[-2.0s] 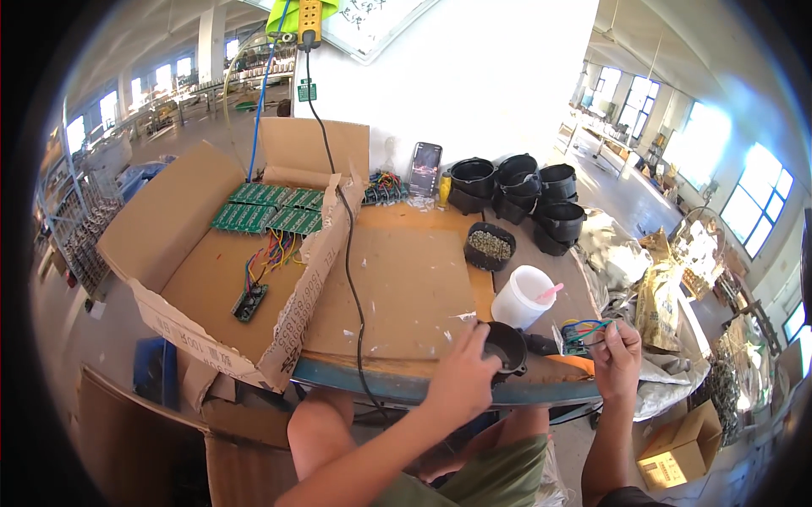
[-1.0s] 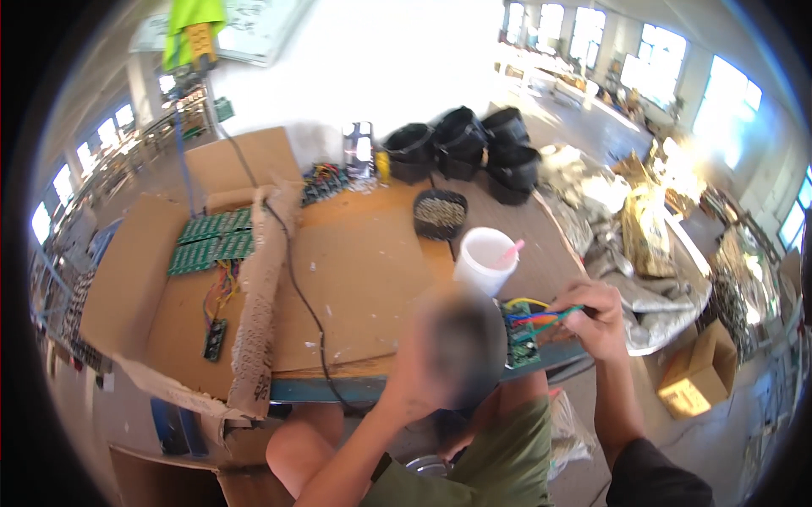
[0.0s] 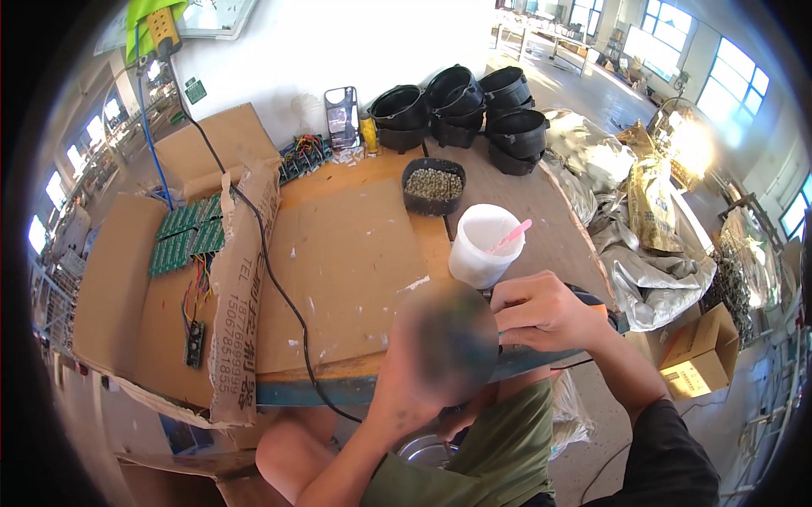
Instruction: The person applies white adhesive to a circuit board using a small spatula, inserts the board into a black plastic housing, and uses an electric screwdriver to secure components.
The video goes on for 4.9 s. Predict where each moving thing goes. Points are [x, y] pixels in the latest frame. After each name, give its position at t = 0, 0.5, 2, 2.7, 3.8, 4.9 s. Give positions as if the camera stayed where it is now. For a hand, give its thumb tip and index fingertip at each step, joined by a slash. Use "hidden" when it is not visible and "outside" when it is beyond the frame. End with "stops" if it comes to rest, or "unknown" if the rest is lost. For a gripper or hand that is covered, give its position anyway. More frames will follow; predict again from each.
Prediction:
green circuit board with wires: [467, 340] [452, 347] [463, 339] stops
orange and black electric screwdriver: [586, 300] [586, 300] [573, 292] [679, 336] [632, 390] [649, 432]
left hand: [478, 379]/[424, 299] [465, 376]/[416, 309] [434, 174]/[434, 174] [369, 370]/[389, 383] [433, 408]/[450, 406] [450, 421]/[470, 421]
right hand: [497, 343]/[485, 332] [474, 343]/[465, 335] [559, 303]/[582, 285] [642, 341]/[642, 300] [598, 395]/[598, 336] [621, 433]/[628, 391]

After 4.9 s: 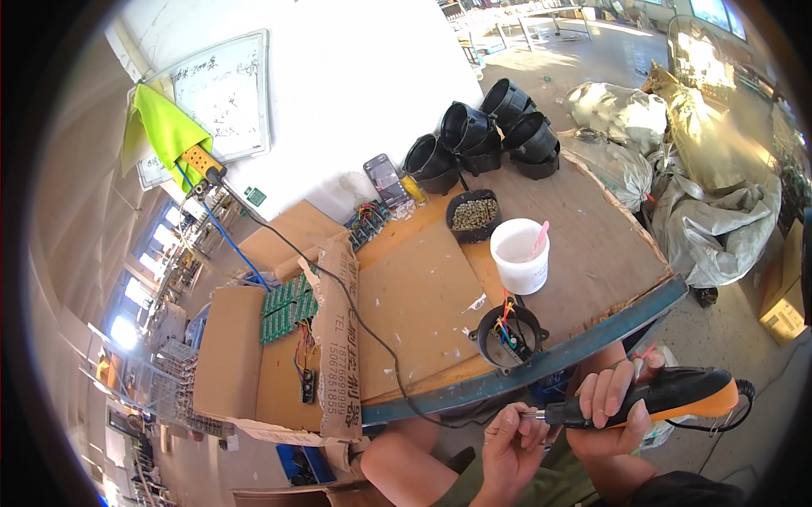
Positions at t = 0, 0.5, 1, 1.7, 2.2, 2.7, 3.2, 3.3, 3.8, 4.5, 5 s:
orange and black electric screwdriver: [650, 398] [649, 415] [653, 382] [628, 275] [600, 317] [589, 336] [591, 325] [590, 321] [623, 266] [567, 267] [575, 296]
left hand: [505, 409]/[524, 408] [506, 409]/[523, 407] [499, 400]/[519, 392] [454, 318]/[476, 294] [462, 332]/[483, 313] [461, 340]/[479, 326] [455, 339]/[488, 327] [443, 336]/[477, 329] [452, 355]/[448, 348] [541, 377]/[476, 329] [542, 381]/[473, 349]
right hand: [644, 402]/[652, 357] [639, 423]/[656, 368] [654, 382]/[664, 326] [651, 278]/[655, 186] [617, 324]/[628, 248] [595, 341]/[623, 267] [599, 323]/[620, 257] [601, 316]/[619, 249] [596, 272]/[619, 186] [537, 294]/[545, 219] [529, 344]/[535, 274]

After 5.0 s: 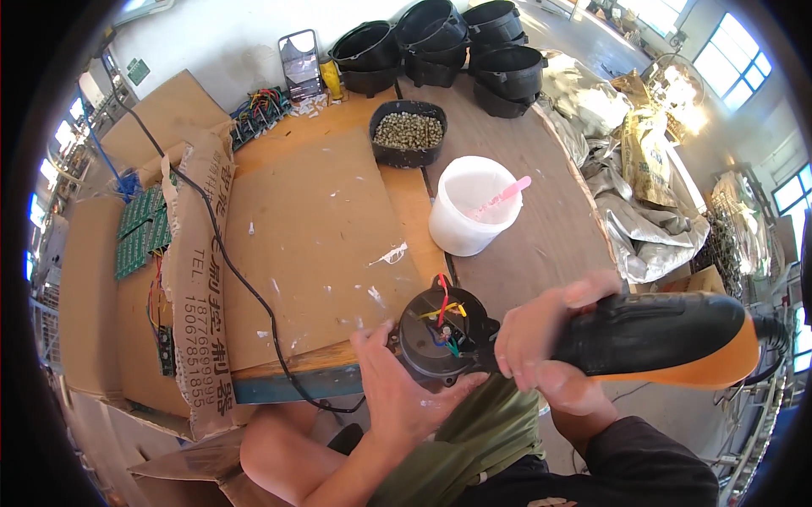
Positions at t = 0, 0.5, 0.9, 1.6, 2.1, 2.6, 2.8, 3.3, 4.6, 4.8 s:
round black plastic housing: [443, 336] [440, 332] [440, 331] [440, 331] [435, 327] [437, 325] [440, 325] [442, 324] [437, 306] [441, 307]
orange and black electric screwdriver: [628, 340] [590, 354] [583, 357] [579, 356] [549, 317] [548, 308] [552, 301] [561, 284] [570, 319] [567, 317]
left hand: [475, 375]/[389, 324] [472, 364]/[400, 318] [472, 361]/[402, 317] [474, 359]/[400, 317] [473, 355]/[402, 317] [473, 354]/[401, 315] [474, 352]/[402, 316] [483, 359]/[400, 311] [443, 369]/[425, 351] [443, 363]/[427, 345]
right hand: [528, 381]/[566, 279] [484, 360]/[510, 289] [478, 359]/[495, 294] [467, 351]/[487, 296] [455, 328]/[479, 284] [460, 325]/[474, 281] [461, 322]/[473, 279] [463, 314]/[479, 263] [460, 333]/[471, 275] [460, 334]/[473, 282]

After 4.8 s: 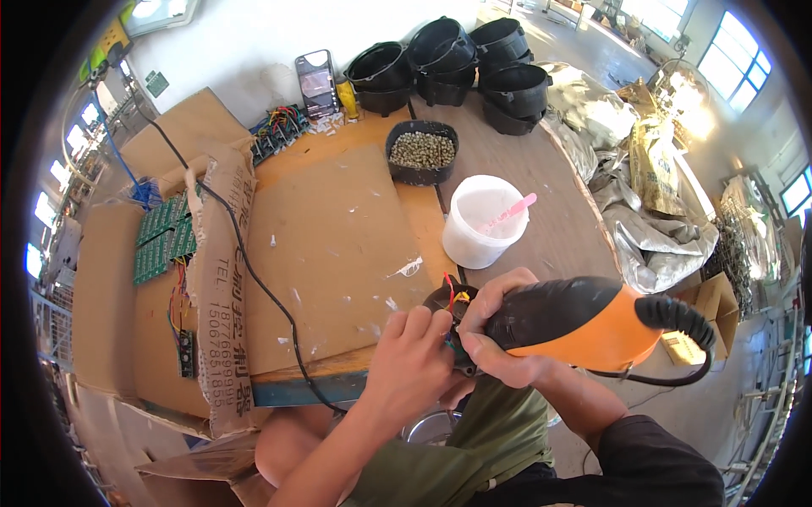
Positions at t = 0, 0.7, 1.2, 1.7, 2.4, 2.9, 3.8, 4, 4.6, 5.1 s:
round black plastic housing: [450, 317] [457, 330] stops
orange and black electric screwdriver: [566, 323] [625, 364] [641, 396] [592, 436] [580, 453] [582, 463] [646, 386] [657, 395] [638, 399] [635, 357]
left hand: [453, 370]/[438, 353] [422, 364]/[407, 343] [390, 381]/[396, 364] [394, 397]/[392, 368] [403, 410]/[415, 404] [408, 416]/[419, 418] [484, 365]/[419, 316] [487, 371]/[408, 320] [451, 375]/[445, 307] [455, 369]/[437, 311]
right hand: [467, 341]/[479, 293] [514, 379]/[541, 320] [600, 412]/[628, 335] [527, 441]/[555, 384] [531, 457]/[559, 406] [555, 469]/[577, 423] [573, 387]/[612, 324] [605, 398]/[652, 325] [567, 406]/[607, 352] [557, 356]/[596, 296]

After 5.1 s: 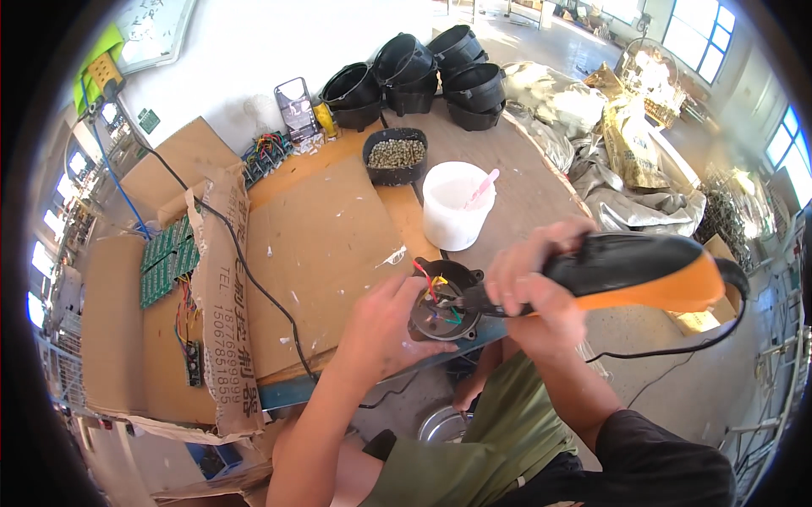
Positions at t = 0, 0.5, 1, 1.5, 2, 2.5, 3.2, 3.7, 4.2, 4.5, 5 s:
round black plastic housing: [444, 302] [431, 317] [430, 317] [435, 314] hidden hidden [440, 310] [444, 304] [453, 292] stops
orange and black electric screwdriver: [609, 275] [527, 273] [508, 261] [523, 251] [500, 267] [488, 258] [480, 228] [495, 223] [614, 258] [576, 265] [565, 255]
left hand: [451, 344]/[425, 288] [447, 340]/[427, 291] [449, 342]/[428, 287] [451, 335]/[430, 287] [445, 332]/[434, 266] [444, 328]/[429, 278] [471, 317]/[431, 269] [472, 317]/[423, 258] [470, 322]/[414, 259] [469, 323]/[412, 260] [473, 322]/[419, 260]
right hand: [530, 286]/[556, 227] [433, 293]/[437, 255] [421, 288]/[425, 253] [430, 276]/[438, 242] [422, 290]/[424, 265] [420, 287]/[422, 251] [417, 273]/[423, 238] [426, 278]/[431, 228] [516, 280]/[532, 238] [484, 283]/[495, 253] [481, 277]/[490, 251]

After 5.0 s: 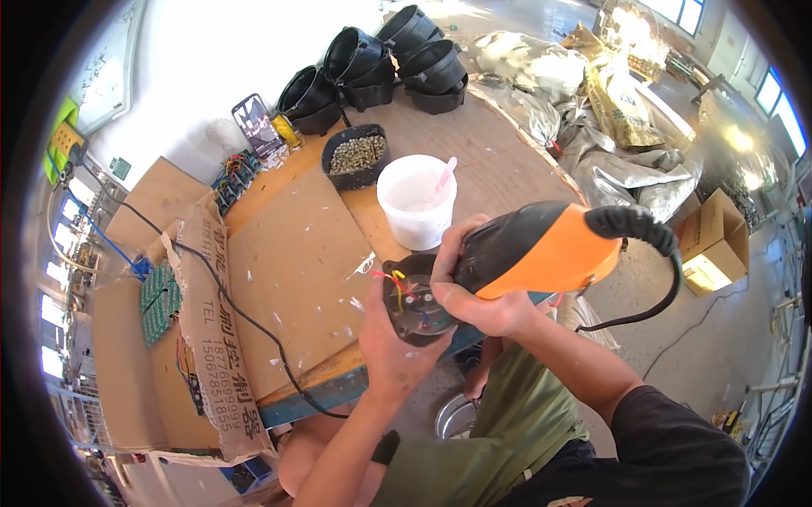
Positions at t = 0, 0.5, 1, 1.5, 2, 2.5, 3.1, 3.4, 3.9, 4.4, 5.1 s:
round black plastic housing: [417, 300] [422, 295] [409, 324] outside hidden hidden hidden hidden hidden hidden hidden
green circuit board with wires: [420, 304] [423, 300] [409, 329] outside hidden hidden hidden hidden hidden hidden hidden
orange and black electric screwdriver: [533, 252] [526, 227] [654, 340] [542, 226] [513, 233] [512, 244] stops
green circuit board with wires: [197, 394] [197, 394] [197, 394] [197, 394] [197, 394] [197, 394] [201, 379] [169, 410] [355, 405] [325, 361] [337, 367]
left hand: [452, 324]/[384, 268] [453, 321]/[385, 267] [435, 347]/[360, 291] outside/[251, 490] outside outside [212, 377]/[197, 377] [178, 401]/[173, 394] [350, 384]/[360, 354] [304, 338]/[341, 331] [353, 361]/[325, 341]
right hand: [442, 285]/[448, 255] [450, 268]/[464, 237] [525, 363]/[538, 282] [546, 193]/[515, 222] [503, 218]/[483, 240] [503, 273]/[490, 286] [415, 394]/[404, 399] [404, 406]/[395, 404] [318, 358]/[336, 344] [337, 334]/[353, 340] [348, 345]/[352, 326]

